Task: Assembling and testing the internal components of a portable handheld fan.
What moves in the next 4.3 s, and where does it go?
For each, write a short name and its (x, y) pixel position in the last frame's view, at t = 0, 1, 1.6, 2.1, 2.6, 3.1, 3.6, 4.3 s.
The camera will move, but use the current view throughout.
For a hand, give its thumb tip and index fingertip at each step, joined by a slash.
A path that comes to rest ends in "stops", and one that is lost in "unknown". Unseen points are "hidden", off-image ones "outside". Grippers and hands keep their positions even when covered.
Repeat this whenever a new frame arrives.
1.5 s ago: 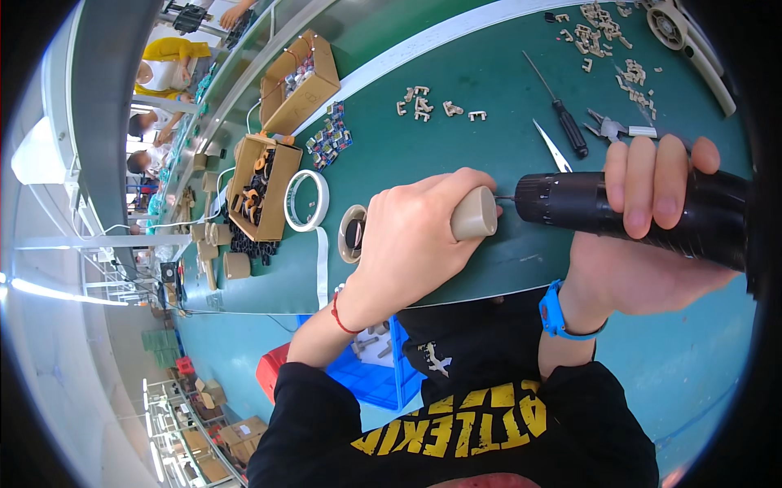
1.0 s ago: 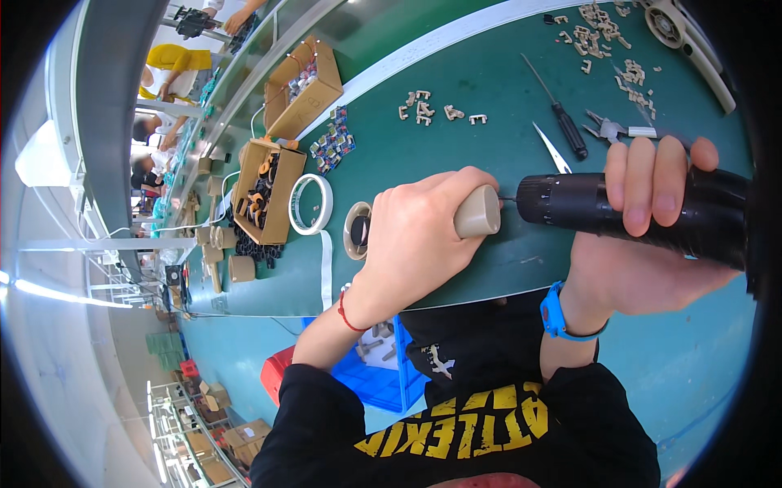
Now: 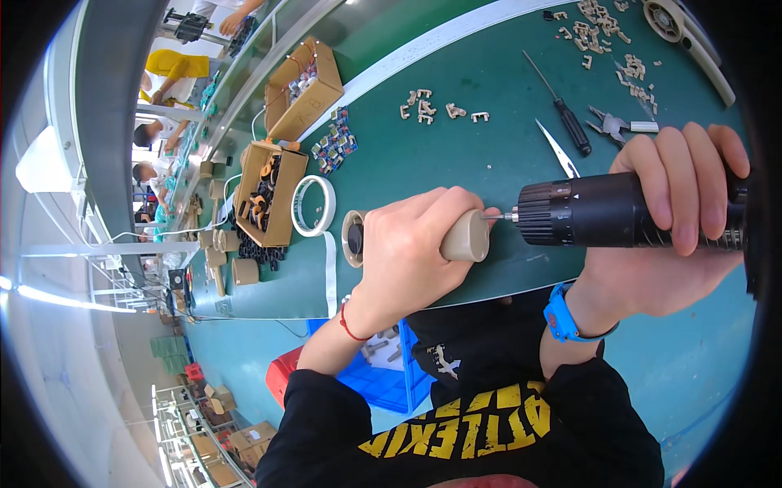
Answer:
beige handheld fan body with green battery: (407, 237) (405, 227) (417, 214) (428, 231) (426, 223) (435, 239) (442, 239) (427, 258)
beige fan handle cover: hidden hidden (485, 194) (479, 233) (453, 215) (482, 231) (513, 223) (545, 196)
black electric screwdriver: (629, 211) (642, 201) (714, 181) hidden (635, 78) stops
left hand: (471, 230)/(471, 214) (479, 215)/(474, 196) (500, 205)/(495, 159) (471, 243)/(469, 210) (431, 237)/(408, 200) (433, 239)/(418, 218) (430, 245)/(415, 219) (438, 300)/(401, 225)

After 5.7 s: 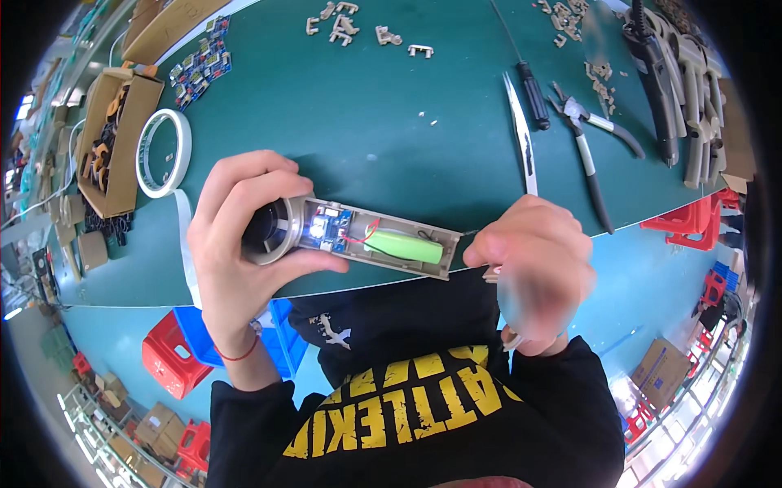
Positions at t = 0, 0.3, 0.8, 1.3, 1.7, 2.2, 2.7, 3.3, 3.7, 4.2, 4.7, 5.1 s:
beige handheld fan body with green battery: (336, 229) (332, 229) (333, 227) (338, 226) (333, 227) (329, 228) (318, 233) (311, 234) (310, 239) (314, 230) (324, 233) (324, 230)
beige fan handle cover: (503, 305) (474, 300) (473, 257) (473, 243) (467, 240) (402, 253) (364, 250) (361, 254) (355, 244) (375, 241) (383, 243) (387, 245)
left hand: (346, 268)/(297, 190) (346, 267)/(298, 187) (348, 263)/(303, 188) (348, 254)/(310, 185) (347, 257)/(308, 188) (343, 257)/(307, 184) (345, 262)/(307, 180) (326, 265)/(316, 189) (327, 285)/(312, 182) (337, 262)/(296, 151) (338, 267)/(298, 164) (331, 261)/(300, 179)
right hand: (493, 328)/(477, 246) (469, 342)/(479, 243) (461, 271)/(462, 216) (459, 259)/(456, 196) (456, 259)/(449, 196) (416, 274)/(392, 205) (375, 270)/(343, 204) (363, 271)/(349, 206) (349, 265)/(319, 200) (390, 282)/(382, 198) (422, 262)/(428, 268) (406, 287)/(419, 261)

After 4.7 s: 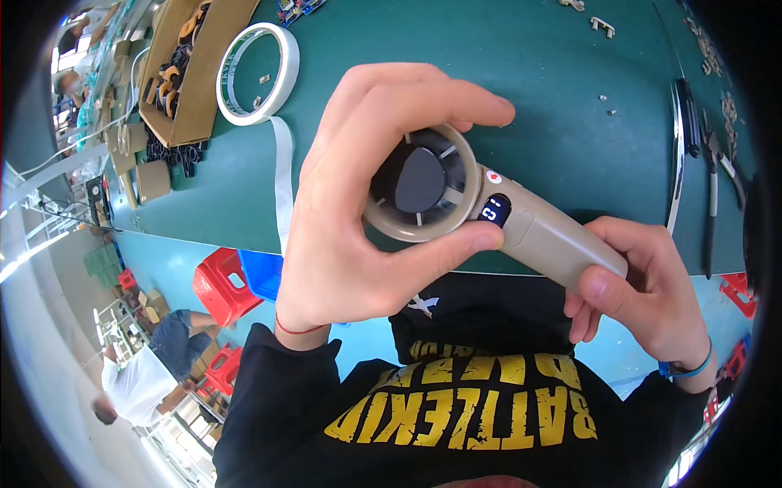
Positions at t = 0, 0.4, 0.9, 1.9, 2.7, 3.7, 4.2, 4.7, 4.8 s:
beige handheld fan body with green battery: (479, 204) (479, 200) (512, 203) (505, 220) (492, 215) (473, 245) (474, 250) (477, 249) (493, 250)
beige fan handle cover: (547, 235) (550, 238) (627, 232) (631, 195) (547, 247) (528, 282) (524, 284) (516, 295) (525, 300)
small beige plastic button piece: (518, 227) (517, 222) hidden hidden (632, 163) stops
left hand: (486, 248)/(480, 114) (479, 240)/(472, 132) (490, 243)/(498, 146) (484, 248)/(495, 158) (495, 287)/(495, 151) (493, 325)/(449, 147) (499, 323)/(463, 158) (499, 295)/(432, 96) (502, 314)/(439, 101)
right hand: (586, 270)/(563, 267) (561, 293)/(559, 257) (608, 275)/(636, 169) (651, 209)/(623, 156) (537, 270)/(546, 207) (516, 326)/(526, 294) (504, 318)/(516, 304) (517, 315)/(490, 284) (519, 320)/(493, 273)

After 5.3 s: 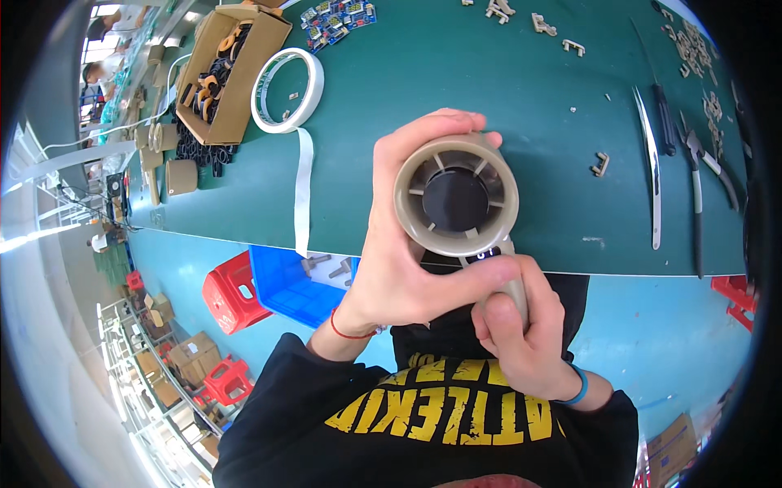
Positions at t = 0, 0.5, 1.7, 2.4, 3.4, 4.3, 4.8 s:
beige handheld fan body with green battery: (479, 244) (477, 236) (487, 227) (481, 241) (473, 261) (503, 246) (435, 194)
beige fan handle cover: (511, 293) (499, 280) (503, 296) (498, 297) (491, 307) (528, 297) (580, 311)
left hand: (514, 280)/(455, 114) (512, 265)/(451, 116) (523, 277)/(420, 92) (495, 282)/(434, 88) (457, 382)/(423, 90) (524, 318)/(419, 101) (436, 152)/(379, 76)
right hand: (498, 299)/(483, 272) (498, 282)/(470, 263) (518, 293)/(474, 274) (505, 310)/(467, 252) (491, 326)/(465, 254) (493, 310)/(541, 244) (531, 330)/(593, 275)

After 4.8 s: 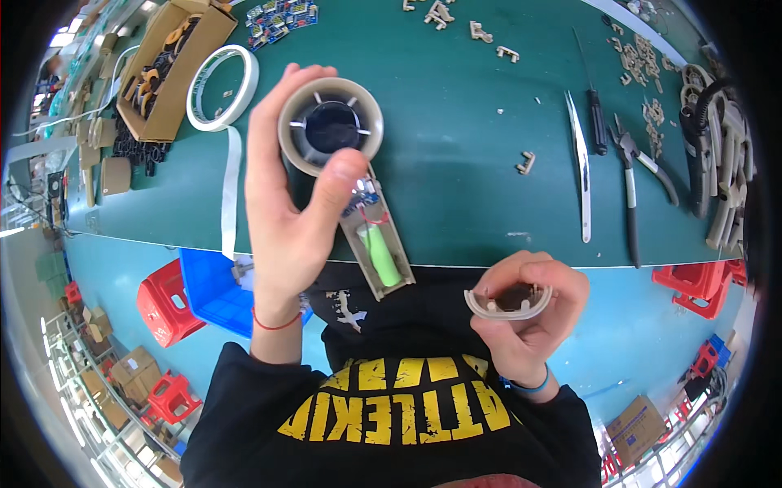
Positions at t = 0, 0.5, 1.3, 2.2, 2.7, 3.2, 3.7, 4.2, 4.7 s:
beige handheld fan body with green battery: (358, 193) (356, 211) stops
beige fan handle cover: (510, 303) (517, 322) (460, 343) (485, 313) (470, 313) (465, 332) (475, 353) (475, 366) (472, 361)
grey-handled cutting pliers: (635, 161) (635, 161) (635, 161) (649, 157) (568, 308) (548, 323) (538, 342) (534, 347) (531, 348)
left hand: (360, 151)/(312, 77) (393, 351)/(338, 172) (497, 365)/(499, 325) (515, 349)/(505, 315) (503, 346)/(496, 306) (491, 365)/(486, 326) (495, 373)/(485, 349) (478, 389)/(457, 369) (487, 383)/(472, 361)
right hand: (461, 324)/(519, 267) (468, 312)/(519, 289) (525, 339)/(531, 292) (636, 171)/(652, 150) (550, 313)/(574, 267) (541, 326)/(551, 282) (537, 337)/(548, 298) (533, 347)/(537, 305) (536, 344)/(536, 306)

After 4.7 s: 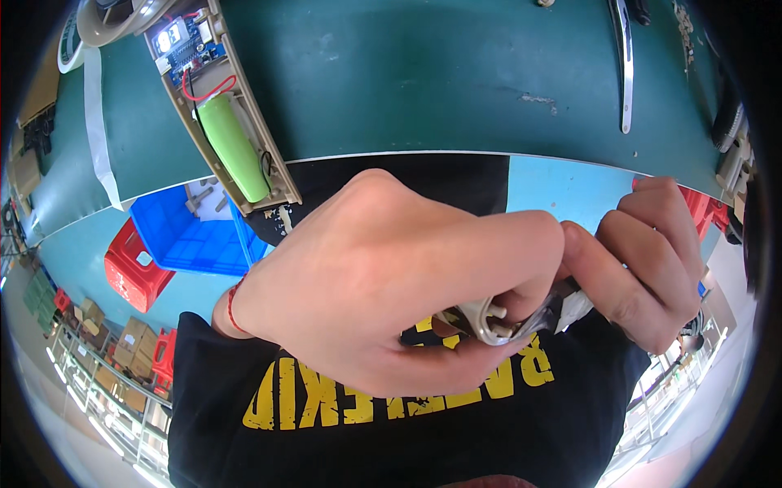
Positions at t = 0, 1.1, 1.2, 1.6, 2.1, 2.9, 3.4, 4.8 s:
beige fan handle cover: (481, 321) (493, 326) (492, 324) (479, 301) (487, 301) (479, 289) (483, 283) (486, 267)
grey-handled cutting pliers: (572, 303) (568, 287) (573, 290) (572, 286) (565, 278) (571, 282) (558, 269) (558, 259)
left hand: (505, 353)/(482, 326) (481, 354)/(442, 333) (501, 343)/(465, 320) (510, 331)/(487, 293) (505, 325)/(488, 287) (518, 336)/(475, 283) (506, 326)/(463, 281) (512, 318)/(456, 265)
right hand: (560, 278)/(576, 232) (555, 277)/(573, 215) (558, 274)/(574, 213) (538, 293)/(557, 214) (548, 296)/(555, 215) (537, 290)/(547, 213) (550, 278)/(540, 212) (557, 273)/(540, 208)

